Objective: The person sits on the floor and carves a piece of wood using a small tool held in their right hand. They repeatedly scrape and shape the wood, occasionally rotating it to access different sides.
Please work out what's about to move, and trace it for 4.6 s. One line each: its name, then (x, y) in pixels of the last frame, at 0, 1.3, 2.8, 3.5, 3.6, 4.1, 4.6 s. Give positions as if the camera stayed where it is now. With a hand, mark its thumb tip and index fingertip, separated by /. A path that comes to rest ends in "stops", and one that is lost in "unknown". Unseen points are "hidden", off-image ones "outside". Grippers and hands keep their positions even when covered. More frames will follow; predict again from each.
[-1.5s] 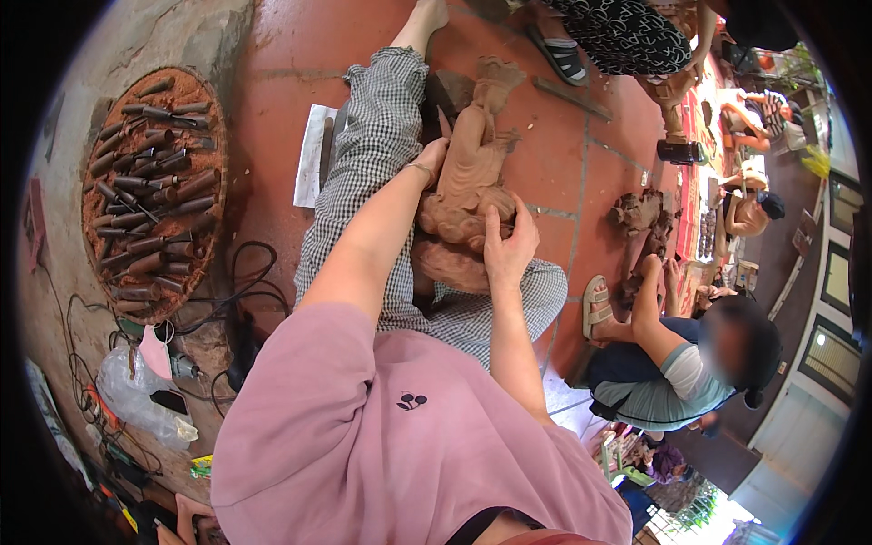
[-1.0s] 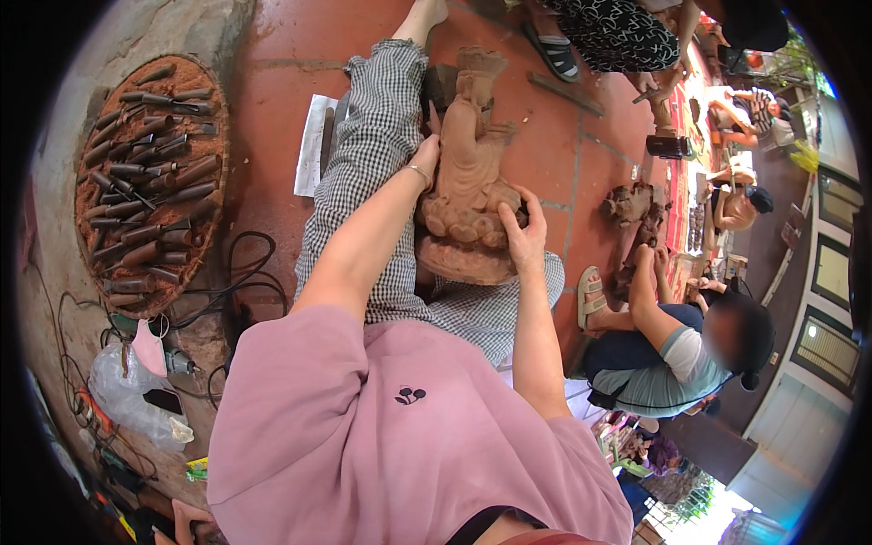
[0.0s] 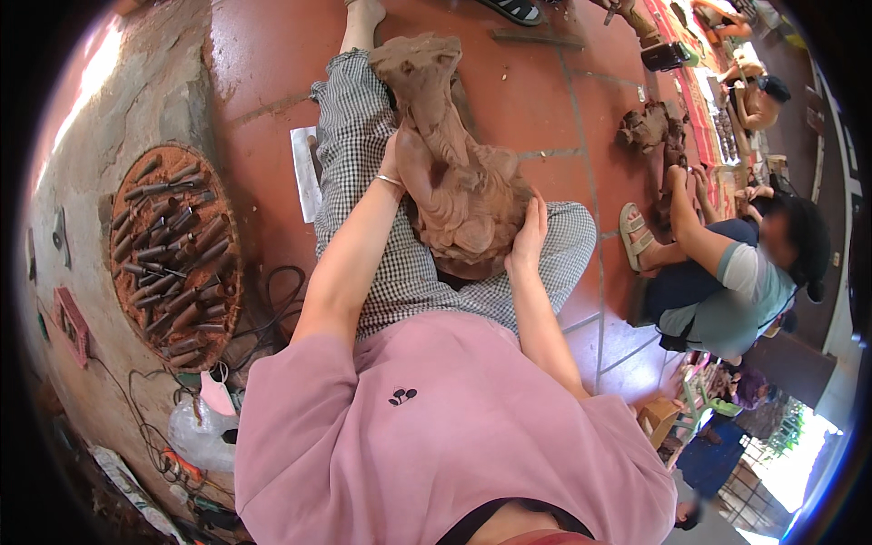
carved wooden statue: (454, 170) (442, 163) (447, 149) (451, 136) (457, 142) (439, 146) (437, 151)
small brown sanding/scraping tool: hidden (382, 88) (380, 65) (497, 130) (508, 129) (503, 140) (515, 122)
left hand: (411, 115)/(439, 109) (387, 94)/(393, 74) (381, 78)/(387, 76) (462, 163)/(439, 133) (443, 144)/(393, 111) (418, 132)/(395, 106) (408, 144)/(371, 115)
right hand: (533, 199)/(529, 187) (484, 227)/(507, 206) (483, 197)/(505, 170) (499, 141)/(500, 129) (515, 135)/(514, 129) (503, 145)/(502, 145) (516, 125)/(508, 129)

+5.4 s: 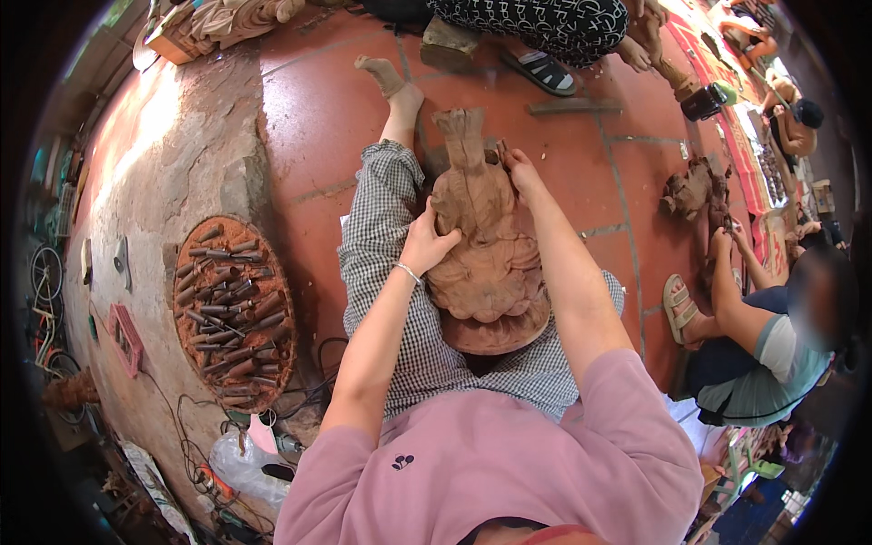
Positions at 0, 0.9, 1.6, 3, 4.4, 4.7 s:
small brown sanding/scraping tool: (503, 151) (521, 235) (495, 246) (467, 237) (491, 250) (483, 249)
left hand: (457, 233)/(445, 200) (454, 213)/(438, 192) (443, 219)/(442, 202) stops
right hand: (504, 152)/(496, 154) (521, 248)/(524, 237) (504, 252)/(504, 242) (474, 243)/(477, 242) (503, 254)/(499, 247) (493, 253)/(493, 248)

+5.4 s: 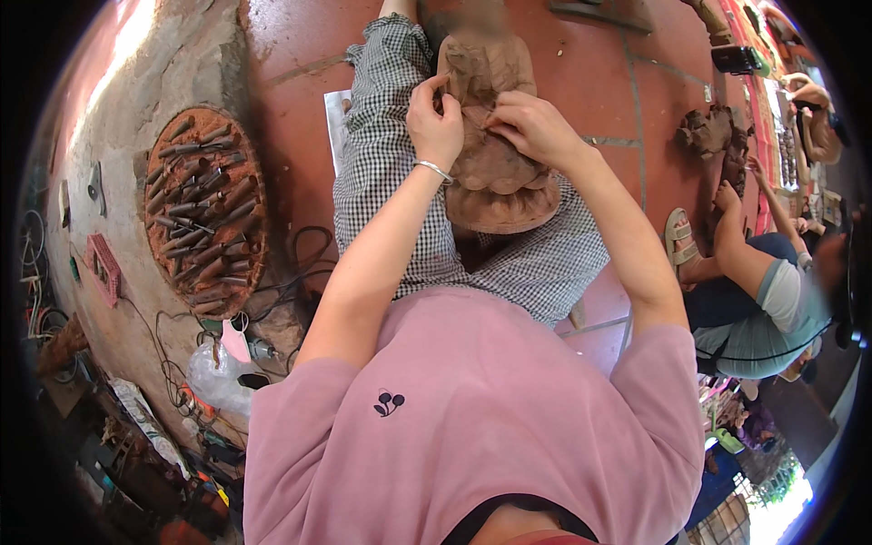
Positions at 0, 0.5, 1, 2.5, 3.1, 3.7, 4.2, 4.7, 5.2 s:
carved wooden statue: (490, 116) (491, 116) (492, 117) (490, 114) (495, 113) (491, 109) (481, 101) (484, 110) (484, 108)
small brown sanding/scraping tool: (486, 127) (496, 128) (503, 129) (485, 124) (512, 132) (499, 116) (484, 119) (483, 116) (490, 112)
left hand: (447, 95)/(443, 80) (447, 96)/(442, 79) (449, 97)/(446, 81) (450, 96)/(444, 80) (464, 93)/(455, 76) (499, 120)/(494, 111) (488, 118)/(482, 117) (486, 120)/(481, 112) (492, 115)/(487, 109)
right hand: (495, 130)/(494, 122) (508, 136)/(508, 130) (511, 135)/(511, 130) (496, 128)/(496, 122) (532, 146)/(532, 138) (538, 100)/(543, 99) (527, 103)/(530, 102) stops

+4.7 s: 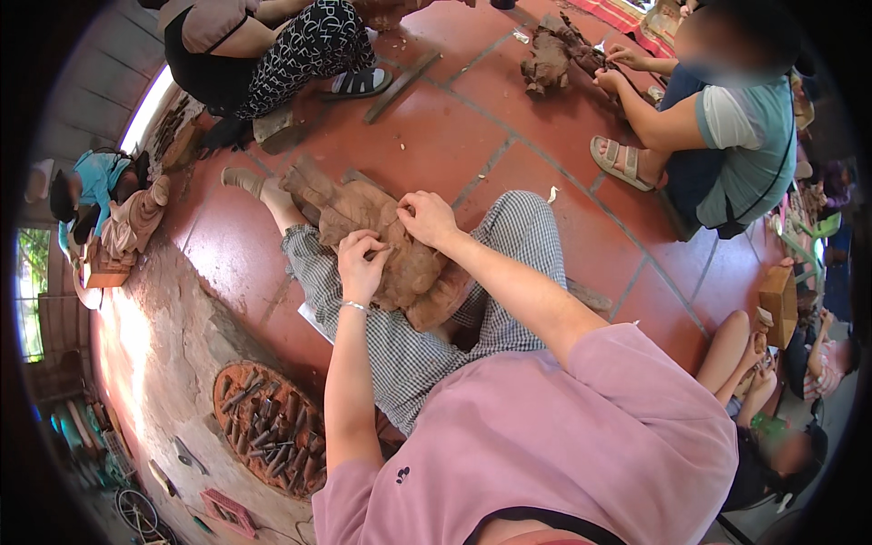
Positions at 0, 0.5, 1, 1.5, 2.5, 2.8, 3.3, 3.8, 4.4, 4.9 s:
small brown sanding/scraping tool: (383, 248) (384, 242) (390, 231) (390, 228) (389, 235) (388, 228) (384, 240) (390, 226) (397, 216) (396, 237)
left hand: (387, 248)/(380, 247) (387, 242)/(380, 242) (392, 235)/(383, 237) (389, 233)/(384, 233) (390, 237)/(385, 237) (386, 232)/(381, 236) (385, 239)/(379, 242) (388, 228)/(385, 229) (398, 229)/(394, 228) (395, 242)/(391, 244)

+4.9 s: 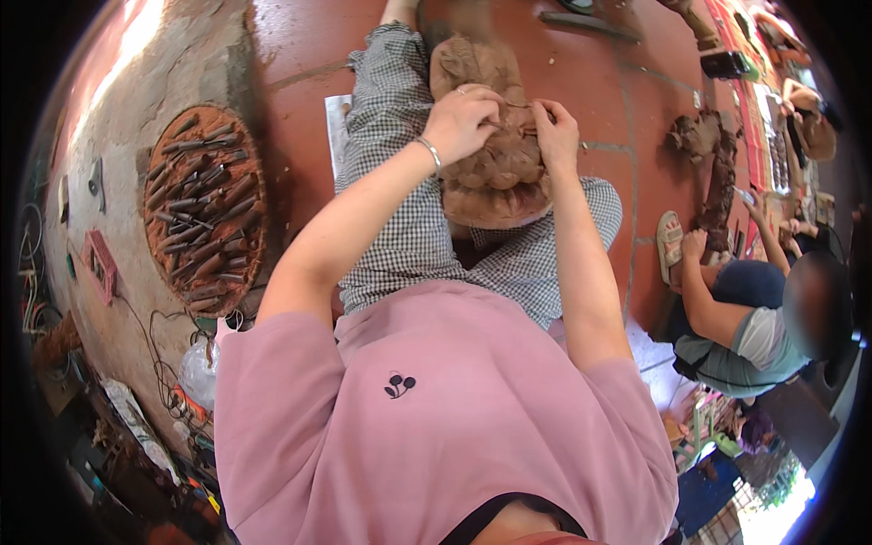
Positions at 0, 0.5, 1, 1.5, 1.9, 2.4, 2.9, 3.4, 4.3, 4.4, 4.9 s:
small brown sanding/scraping tool: (500, 121) (498, 119) (505, 111) (507, 102) (485, 106) (491, 114) (507, 104) (508, 109) (485, 128) (492, 126) (512, 123)
left hand: (494, 124)/(490, 122) (496, 117)/(490, 112) (501, 112)/(492, 107) (496, 101)/(493, 101) (481, 110)/(468, 107) (489, 112)/(479, 109) (499, 103)/(489, 107) (501, 112)/(492, 112) (484, 131)/(478, 124) (490, 129)/(482, 122) (505, 123)/(496, 122)

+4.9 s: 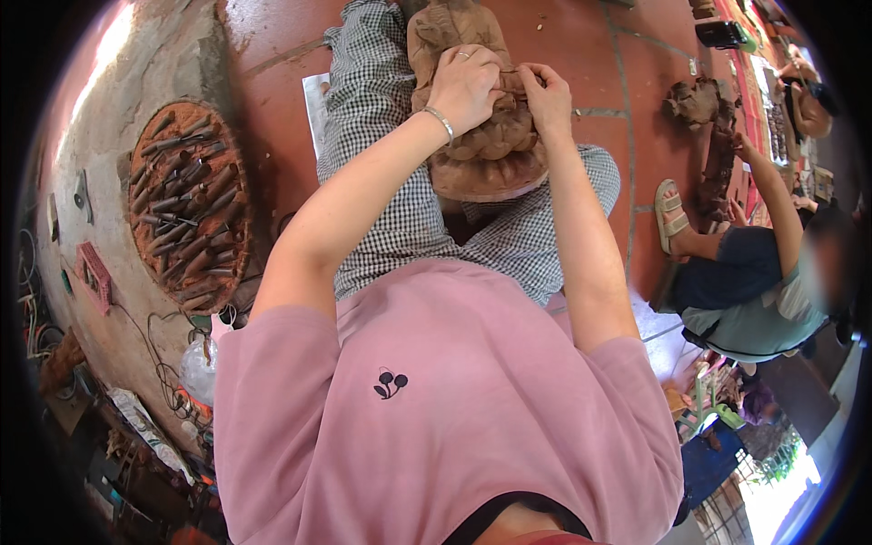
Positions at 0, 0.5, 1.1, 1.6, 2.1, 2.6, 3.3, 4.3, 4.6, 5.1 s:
small brown sanding/scraping tool: (501, 90) (494, 92) hidden hidden (490, 95) (457, 98) (498, 96) (488, 98) (503, 97) (495, 102)
left hand: (494, 90)/(484, 90) (488, 92)/(478, 94) (494, 90)/(488, 88) (496, 84)/(487, 85) (486, 96)/(474, 94) (457, 101)/(446, 94) (492, 100)/(481, 94) (485, 101)/(470, 97) (498, 101)/(484, 99) (489, 102)/(474, 100)

